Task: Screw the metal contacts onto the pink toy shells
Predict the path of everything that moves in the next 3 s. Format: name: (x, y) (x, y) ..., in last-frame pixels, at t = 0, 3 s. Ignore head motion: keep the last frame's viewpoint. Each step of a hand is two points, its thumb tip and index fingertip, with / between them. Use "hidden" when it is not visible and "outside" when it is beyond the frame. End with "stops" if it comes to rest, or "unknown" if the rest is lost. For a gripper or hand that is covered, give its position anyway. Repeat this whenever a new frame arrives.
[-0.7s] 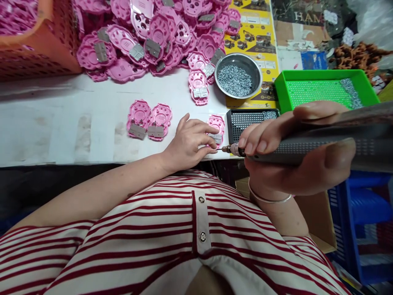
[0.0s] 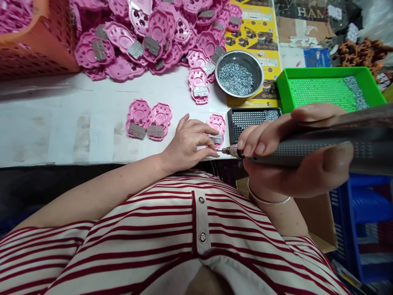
grey electric screwdriver: (319, 147) (302, 116)
left hand: (217, 149)/(213, 151) (212, 142)/(210, 143)

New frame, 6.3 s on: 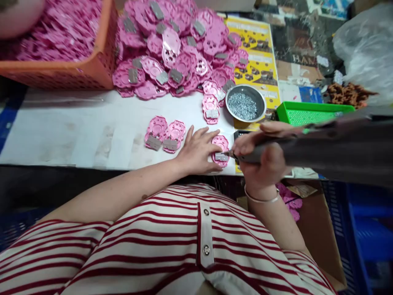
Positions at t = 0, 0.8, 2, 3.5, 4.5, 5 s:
grey electric screwdriver: hidden (333, 177) outside (352, 148) (329, 170) (329, 169)
pink toy shell with metal contact: (220, 151) (210, 97) stops
pink toy shell with metal contact: (174, 137) (175, 134) (220, 148) stops
left hand: (221, 168)/(221, 152) (174, 144)/(178, 122) (221, 166)/(225, 147) (221, 167)/(225, 148) (219, 155)/(216, 152) (218, 155)/(216, 153)

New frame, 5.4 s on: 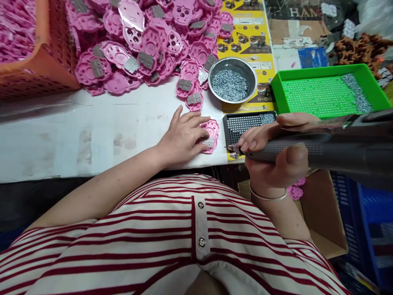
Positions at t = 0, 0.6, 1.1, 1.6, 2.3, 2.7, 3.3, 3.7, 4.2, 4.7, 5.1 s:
grey electric screwdriver: (319, 148) (307, 134) (302, 128) (302, 122) (300, 113) (299, 104) (327, 111) (325, 107) (335, 109) (341, 118) (361, 152)
left hand: (208, 143)/(208, 138) (216, 144)/(214, 140) (218, 144)/(214, 140) (218, 145)/(215, 141) (218, 145)/(215, 141) (217, 144)/(215, 141) (217, 146)/(215, 142) (217, 147)/(214, 141) (216, 146)/(214, 141) (219, 147)/(219, 133) (239, 146)/(245, 140)
right hand: (282, 151)/(283, 121) (266, 135)/(270, 107) (260, 128)/(260, 103) (258, 122)/(260, 100) (246, 120)/(242, 108) (239, 121)/(234, 98) (289, 112)/(284, 94) (283, 112)/(279, 92) (284, 113)/(282, 92) (303, 112)/(298, 92) (371, 128)/(358, 113)

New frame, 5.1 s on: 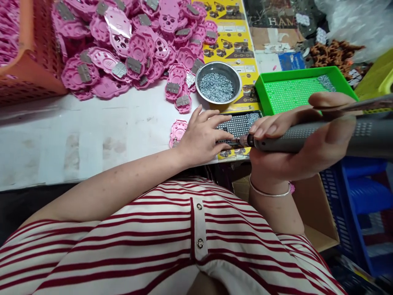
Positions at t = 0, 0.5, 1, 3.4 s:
grey electric screwdriver: (319, 136) (324, 141) (325, 144) (276, 123)
left hand: (228, 143)/(233, 137) (229, 142)/(230, 138) (230, 143)/(231, 141) (206, 151)/(204, 138)
right hand: (325, 114)/(313, 102) (324, 130)/(317, 105) (334, 130)/(329, 109) (230, 127)/(225, 103)

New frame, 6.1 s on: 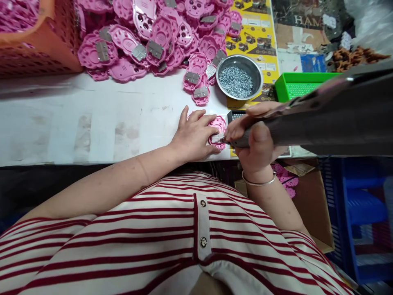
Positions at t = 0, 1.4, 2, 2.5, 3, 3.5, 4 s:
grey electric screwdriver: (313, 121) (322, 132) hidden hidden (326, 128) (327, 140) (322, 152)
pink toy shell with metal contact: (217, 133) (218, 135) (218, 134) (218, 134) (219, 133) (209, 93) (215, 96)
left hand: (218, 148)/(217, 136) (220, 151)/(216, 136) (218, 148)/(216, 136) (217, 146)/(218, 133) (222, 148)/(216, 137) (207, 115)/(205, 107) (196, 143)/(198, 141)
right hand: (248, 133)/(241, 104) (313, 121)/(302, 100) unknown

